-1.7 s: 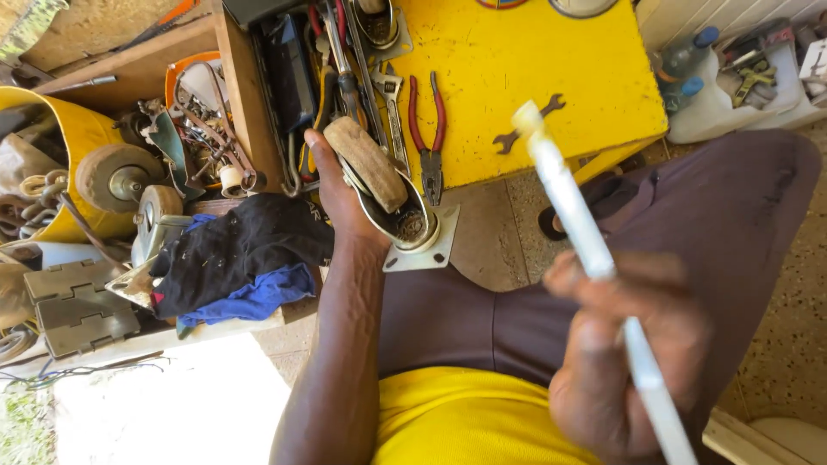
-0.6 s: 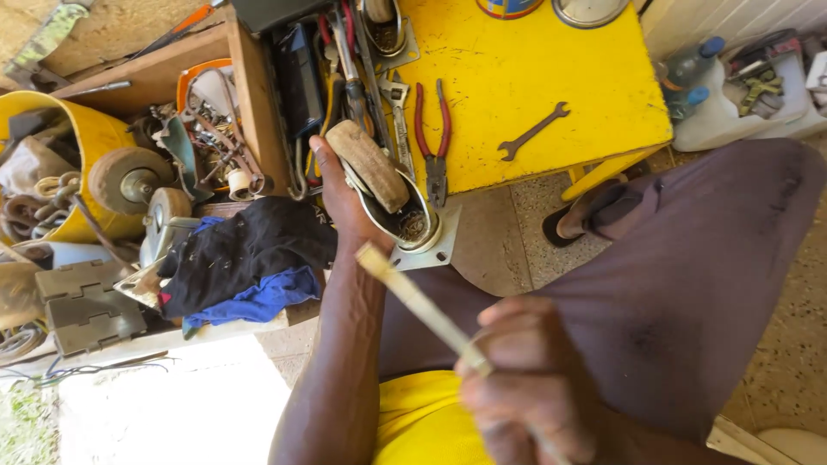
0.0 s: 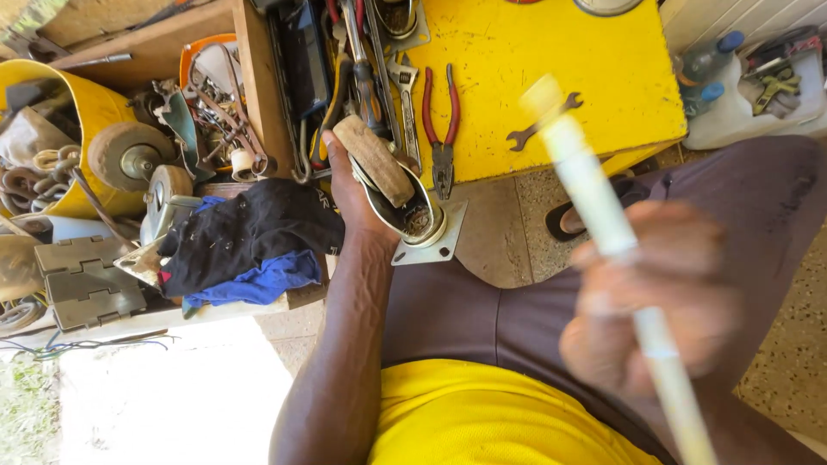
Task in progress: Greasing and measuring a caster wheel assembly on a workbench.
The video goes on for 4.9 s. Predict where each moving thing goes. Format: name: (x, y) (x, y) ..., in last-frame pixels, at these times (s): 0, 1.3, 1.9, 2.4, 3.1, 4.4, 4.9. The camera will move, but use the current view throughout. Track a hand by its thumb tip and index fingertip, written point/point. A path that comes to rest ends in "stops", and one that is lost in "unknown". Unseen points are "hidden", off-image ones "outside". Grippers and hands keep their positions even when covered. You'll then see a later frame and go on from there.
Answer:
swivel caster with tan wheel: (394, 189) (354, 169) (405, 192) (406, 192) (412, 191) (405, 190) (394, 194)
white LED strip: (623, 265) (709, 271) (579, 329) (542, 342) (511, 343) (565, 339) (639, 326)
left hand: (325, 141)/(365, 134) (268, 119)/(320, 103) (313, 138)/(371, 140) (315, 140)/(377, 149) (316, 140)/(382, 155) (301, 143)/(371, 146) (281, 147)/(358, 131)
right hand: (598, 296)/(608, 280) (704, 283)/(697, 262) (530, 313)/(530, 273) (495, 317)/(481, 283) (475, 318)/(463, 284) (505, 308)/(492, 286) (566, 302)/(543, 275)

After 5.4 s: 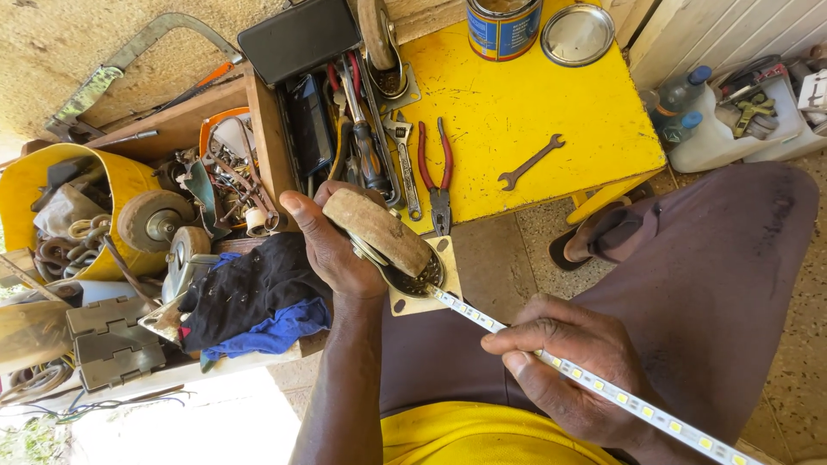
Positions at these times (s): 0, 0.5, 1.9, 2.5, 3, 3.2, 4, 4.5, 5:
swivel caster with tan wheel: (390, 248) (409, 248) (393, 257) (391, 257) (397, 261) (392, 258) (385, 253) (389, 256) (392, 252)
white LED strip: (594, 382) (564, 357) (606, 379) (599, 362) (592, 343) (596, 327) (536, 371) (577, 362) (592, 361)
left hand: (282, 211)/(368, 207) (308, 210)/(378, 195) (293, 198)/(384, 209) (300, 186)/(389, 209) (311, 185)/(392, 207) (306, 186)/(388, 208) (292, 193)/(372, 196) (298, 198)/(387, 210) (291, 205)/(376, 199)
right hand: (511, 365)/(490, 354) (532, 366)/(515, 347) (502, 364)/(488, 344) (502, 358)/(482, 351) (524, 346)/(503, 351) (546, 335)/(516, 338) (489, 375)/(484, 345) (491, 341)/(492, 312) (489, 324)/(484, 296)

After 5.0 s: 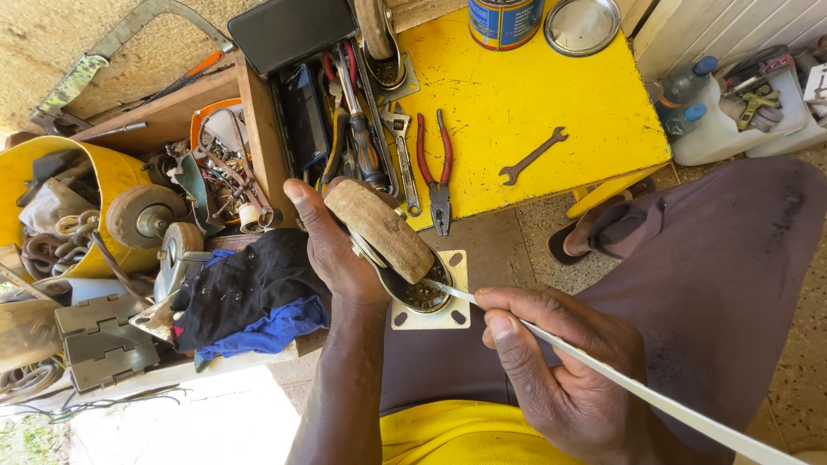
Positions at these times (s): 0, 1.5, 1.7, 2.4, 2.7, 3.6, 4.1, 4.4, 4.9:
swivel caster with tan wheel: (392, 251) (397, 261) (402, 261) (418, 268) (418, 266) (415, 264) (396, 258) (383, 265) (387, 265)
white LED strip: (601, 368) (624, 379) (630, 365) (645, 335) (642, 347) (645, 347) (640, 315) (631, 336) (598, 386)
left hand: (286, 201)/(375, 195) (275, 227)/(367, 218) (289, 220)/(378, 214) (322, 204)/(399, 219) (323, 203)/(402, 217) (318, 210)/(397, 216) (266, 231)/(366, 211) (261, 224)/(363, 218) (269, 224)/(370, 218)
right hand: (493, 328)/(488, 298) (504, 342)/(495, 319) (504, 334)/(493, 316) (518, 335)/(504, 317) (520, 341)/(509, 324) (515, 329)/(503, 318) (560, 309)/(534, 292) (540, 325)/(515, 308) (510, 371)/(499, 350)

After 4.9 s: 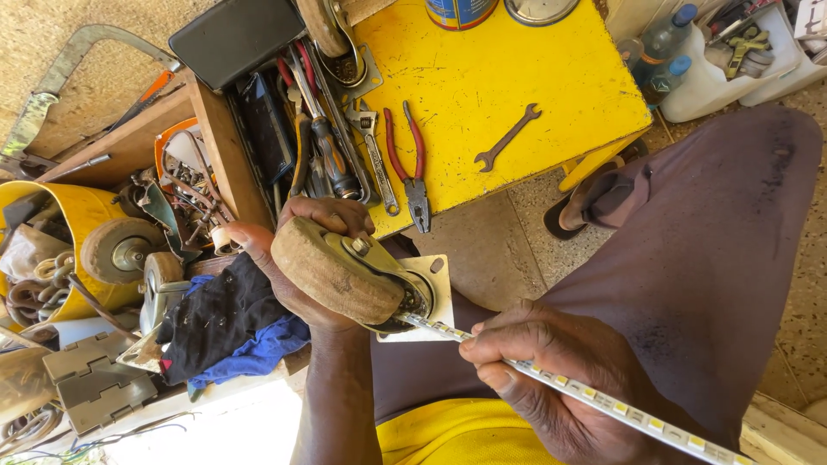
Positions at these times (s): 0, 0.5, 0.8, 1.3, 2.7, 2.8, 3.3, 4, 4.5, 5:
swivel caster with tan wheel: (357, 278) (354, 283) (359, 286) (372, 284) (375, 251) (375, 249) (377, 253) (394, 251) (401, 247) (399, 244)
white LED strip: (575, 389) (574, 396) (577, 399) (610, 344) (486, 386) (484, 387) (593, 378) (624, 339) (598, 316) (590, 326)
left hand: (227, 250)/(334, 232) (224, 255)/(332, 239) (227, 257)/(338, 241) (235, 250)/(350, 240) (271, 212)/(339, 221) (271, 212)/(337, 221) (263, 223)/(339, 221) (295, 206)/(359, 202) (302, 204)/(376, 205) (300, 205)/(373, 197)
right hand: (485, 380)/(474, 359) (491, 395)/(475, 381) (487, 396)/(473, 379) (561, 366)/(526, 364) (456, 378)/(435, 334) (460, 388)/(442, 342) (517, 358)/(500, 323) (573, 339)/(541, 321) (583, 315)/(543, 300) (562, 324)/(530, 310)

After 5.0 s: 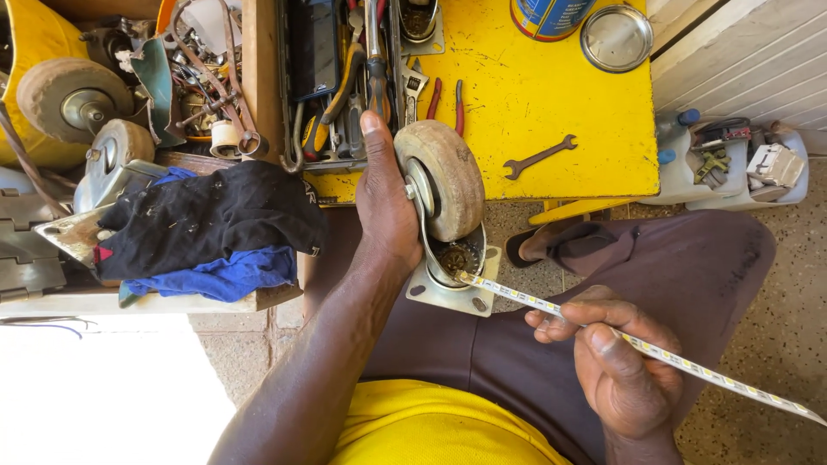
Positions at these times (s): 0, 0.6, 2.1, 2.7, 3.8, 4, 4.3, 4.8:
swivel caster with tan wheel: (443, 211) (447, 218) (456, 221) (457, 221) (450, 215) (447, 217) (452, 216) (463, 210)
white LED strip: (633, 341) (644, 347) (670, 370) (663, 343) (672, 376) (679, 377) (679, 373) (667, 315)
left hand: (363, 130)/(426, 154) (367, 134)/(426, 166) (382, 142)/(433, 182) (388, 138)/(441, 162) (378, 135)/(428, 170) (374, 136)/(425, 163) (380, 134)/(433, 163) (402, 129)/(432, 180)
right hand: (602, 333)/(572, 312) (606, 347)/(577, 327) (607, 354)/(592, 337) (618, 326)/(578, 302) (596, 348)/(572, 330) (615, 353)/(591, 333) (617, 351)/(591, 334) (647, 303)/(607, 282)

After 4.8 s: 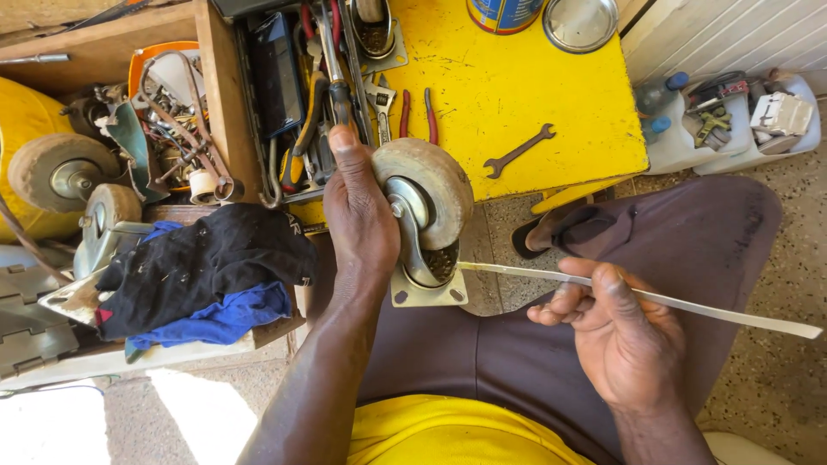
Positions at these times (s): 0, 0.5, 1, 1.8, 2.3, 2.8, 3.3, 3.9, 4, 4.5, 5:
swivel caster with tan wheel: (421, 217) (416, 214) (410, 213) (412, 224) (438, 240) (446, 148) (462, 7) (449, 14) (449, 18) (447, 24) (438, 35)
white LED strip: (637, 293) (606, 319) (643, 339) (673, 315) (698, 248) (712, 242) (697, 242) (695, 230) stops
left hand: (341, 148)/(388, 191) (329, 146)/(391, 183) (324, 145)/(388, 181) (320, 155)/(391, 185) (380, 153)/(409, 216) (365, 43)/(430, 94) outside outside outside outside outside
right hand: (616, 283)/(575, 267) (556, 310)/(529, 288) (588, 329)/(565, 310) (661, 317)/(628, 299) (690, 234)/(668, 216) (698, 228)/(681, 209) (678, 229)/(662, 209) (679, 218)/(659, 201) stops

